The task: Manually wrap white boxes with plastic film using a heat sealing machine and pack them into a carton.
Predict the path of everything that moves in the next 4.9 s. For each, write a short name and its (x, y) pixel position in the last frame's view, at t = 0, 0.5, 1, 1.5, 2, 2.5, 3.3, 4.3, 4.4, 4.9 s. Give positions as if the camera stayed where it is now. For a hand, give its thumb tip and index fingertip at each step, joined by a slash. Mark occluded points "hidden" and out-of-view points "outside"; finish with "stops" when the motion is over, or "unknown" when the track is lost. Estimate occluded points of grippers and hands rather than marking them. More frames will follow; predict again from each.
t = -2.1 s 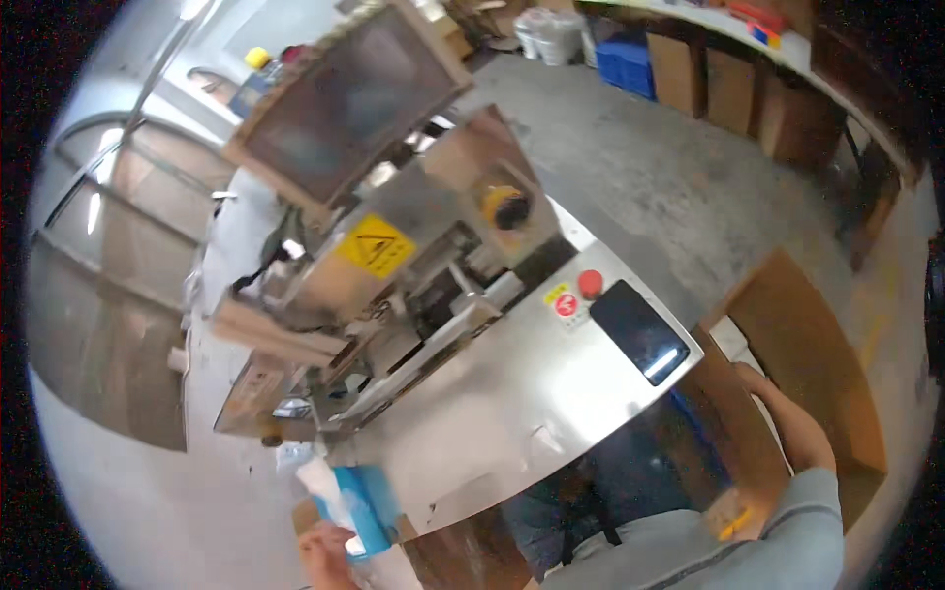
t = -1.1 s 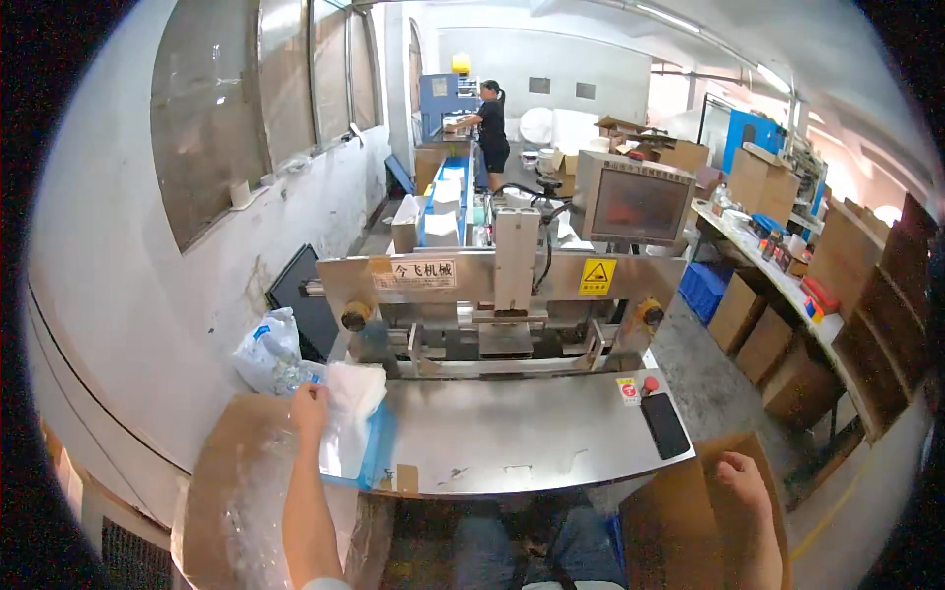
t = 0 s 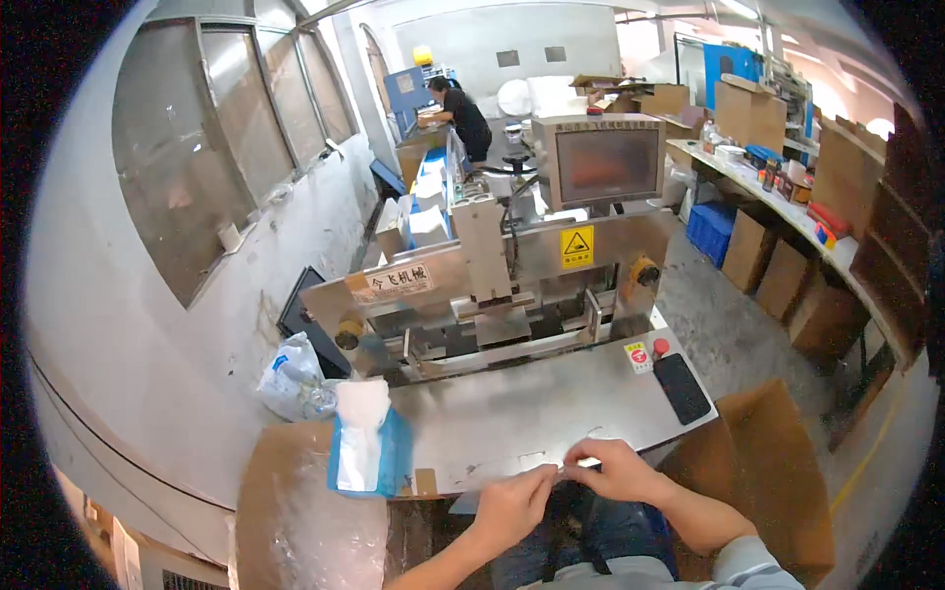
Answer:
clear plastic bag: (561, 475) (564, 486) (566, 489) (555, 494) (502, 409) (514, 387) (519, 382) hidden hidden hidden
left hand: (554, 482)/(556, 468) (555, 488)/(545, 504) (569, 497)/(569, 485) (528, 499)/(525, 501) (481, 363)/(481, 368) (501, 348)/(489, 329) (560, 425)/(532, 404) (536, 423)/(496, 404) stops
right hand: (568, 480)/(569, 458) (598, 474)/(598, 467) (583, 497)/(587, 491) (595, 490)/(594, 490) (536, 358)/(539, 360) (528, 363)/(527, 337) (517, 359)/(521, 331) (510, 336)/(521, 321) (510, 332)/(520, 325) (557, 380)/(562, 360)

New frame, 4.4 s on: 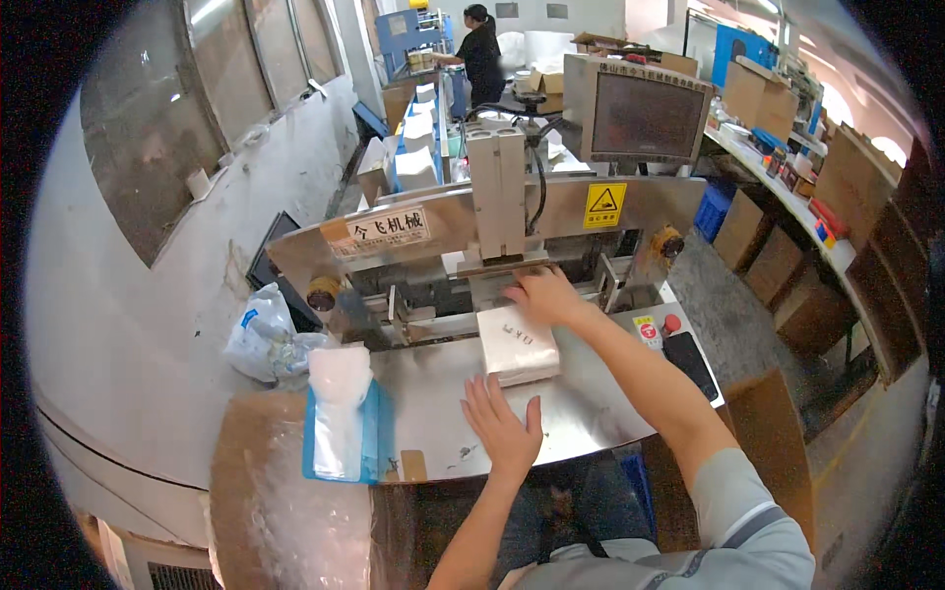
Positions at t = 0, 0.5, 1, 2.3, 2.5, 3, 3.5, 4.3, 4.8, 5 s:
white tissue pack: (518, 345) (518, 345) (516, 339) (548, 387) (542, 387) (580, 430) (781, 394) (700, 429) (721, 426) (721, 426)
left hand: (538, 402)/(493, 379) (537, 400)/(495, 377) (507, 337)/(487, 332) (329, 405)/(331, 396) (240, 508)/(226, 507) (565, 427)/(522, 390) (630, 433)/(618, 382) unknown
right hand: (512, 294)/(522, 285) (565, 354)/(569, 330) (543, 337)/(553, 323) (563, 425)/(581, 356) (554, 413)/(573, 353) (587, 440)/(579, 400) (770, 421)/(805, 389) (701, 447)/(708, 434) (689, 451)/(685, 448) (712, 427)/(706, 426)

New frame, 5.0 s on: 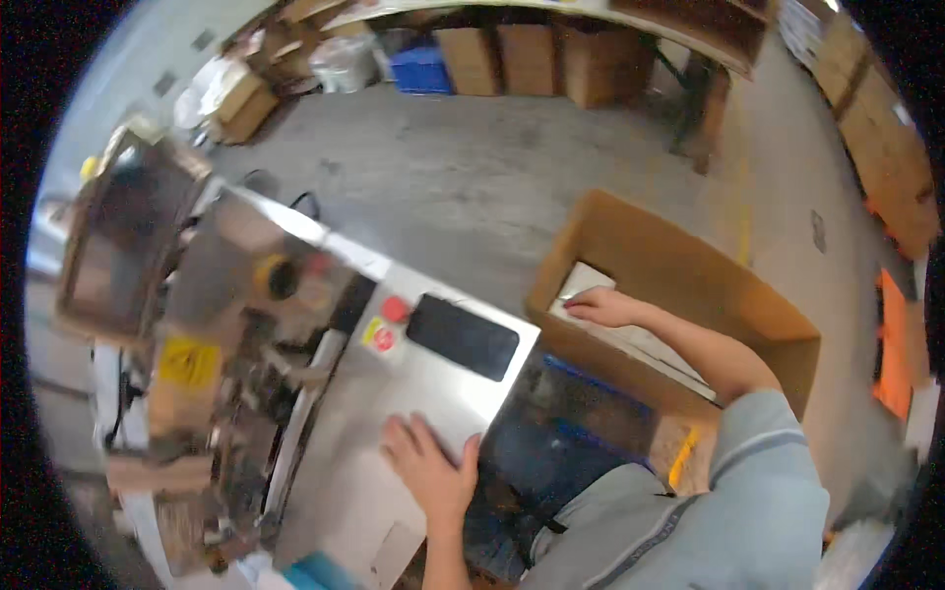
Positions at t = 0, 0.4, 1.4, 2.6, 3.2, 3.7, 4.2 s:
clear plastic bag: hidden hidden (307, 583) (441, 559) (449, 551) (350, 487) (332, 470)
left hand: (476, 441)/(420, 420) (355, 527)/(356, 511) (281, 576)/(284, 577) (435, 568)/(407, 565) (440, 578)/(441, 571) (295, 474)/(302, 471) (293, 456)/(277, 452)
right hand: (574, 315)/(572, 310) (589, 358)/(577, 334) (525, 426)/(510, 401) (463, 554)/(461, 540) (486, 536)/(487, 528) (316, 428)/(324, 421) (305, 442)/(282, 423)

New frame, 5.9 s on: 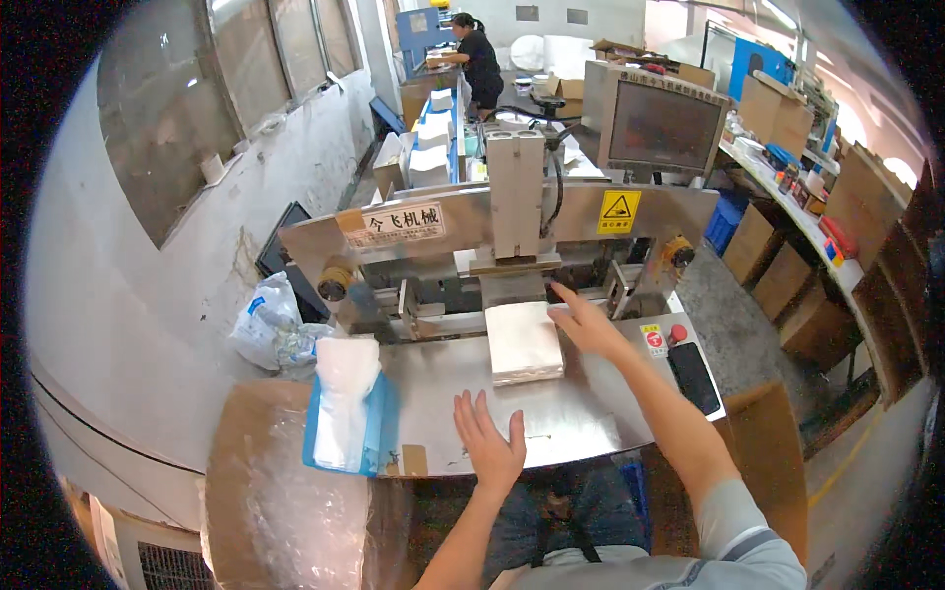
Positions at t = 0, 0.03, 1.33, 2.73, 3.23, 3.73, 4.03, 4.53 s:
white tissue pack: (523, 342) (523, 342) (504, 401) (662, 429) (665, 431) (665, 433) (667, 429) (675, 427)
left hand: (521, 416)/(485, 396) (520, 417)/(484, 397) (495, 404)/(481, 385) (657, 430)/(646, 433) (656, 435)/(645, 437) (656, 440)/(652, 420) (662, 440)/(655, 413) (673, 451)/(670, 409)
right hand: (552, 314)/(553, 292) (557, 322)/(559, 302) (541, 423)/(535, 407) (692, 423)/(667, 411) (695, 425)/(672, 412) (698, 427)/(675, 413) (700, 417)/(670, 407) (708, 416)/(674, 402)

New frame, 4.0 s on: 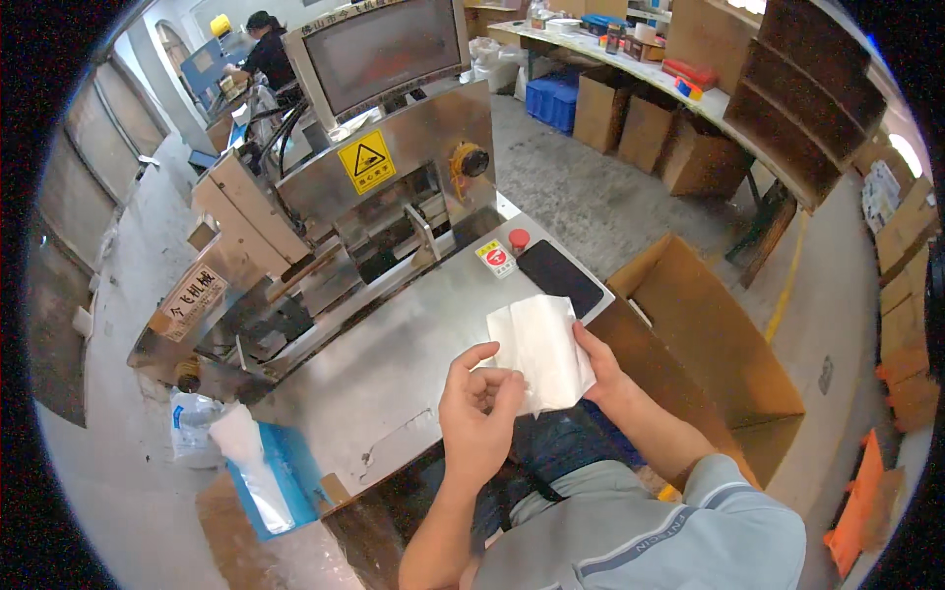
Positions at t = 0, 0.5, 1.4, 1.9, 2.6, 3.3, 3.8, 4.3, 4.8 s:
white tissue pack: (539, 353) (545, 347) (567, 339) (610, 314) (668, 296) (661, 379) (624, 368) hidden hidden
left hand: (520, 378)/(499, 351) (539, 384)/(510, 343) (575, 424)/(556, 387) (604, 363)/(579, 314) (615, 374)/(603, 322) (508, 359)/(483, 325) (512, 367)/(488, 331) (360, 331)/(336, 333) (317, 371)/(321, 373)
right hand: (576, 321)/(540, 323) (583, 317)/(540, 317) (616, 321)/(580, 313) (656, 309)/(613, 295) (711, 290)/(681, 281) (659, 375)/(656, 386) (625, 389)/(628, 393) (662, 318)/(655, 310) (630, 350)/(621, 341)

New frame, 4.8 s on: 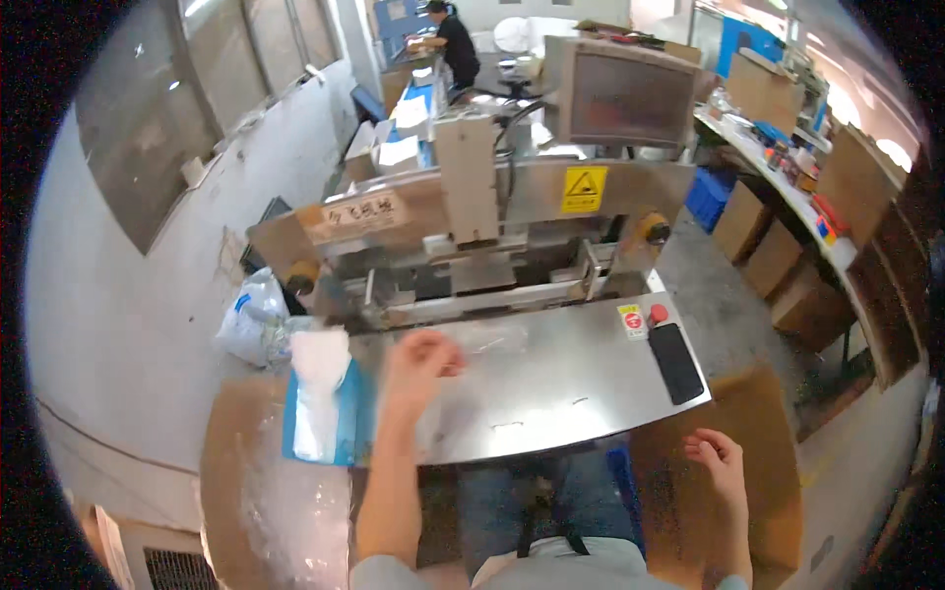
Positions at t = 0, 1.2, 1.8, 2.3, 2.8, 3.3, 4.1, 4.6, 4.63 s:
clear plastic bag: hidden (342, 338) (547, 481) (546, 482) (511, 419) (496, 329) (483, 347) (487, 340) (487, 341)
left hand: (436, 341)/(437, 344) (350, 366)/(348, 357) (535, 476)/(529, 477) (540, 492)/(540, 482) (488, 411)/(484, 411) (472, 285)/(468, 289) (528, 413)/(500, 385) stops
right hand: (704, 445)/(700, 434) (641, 437)/(646, 407) (577, 468)/(579, 462) (574, 480)/(580, 476) (562, 401)/(561, 399) (527, 273)/(526, 273) (496, 309)/(494, 278) (495, 293)/(492, 267) (494, 292)/(492, 267)

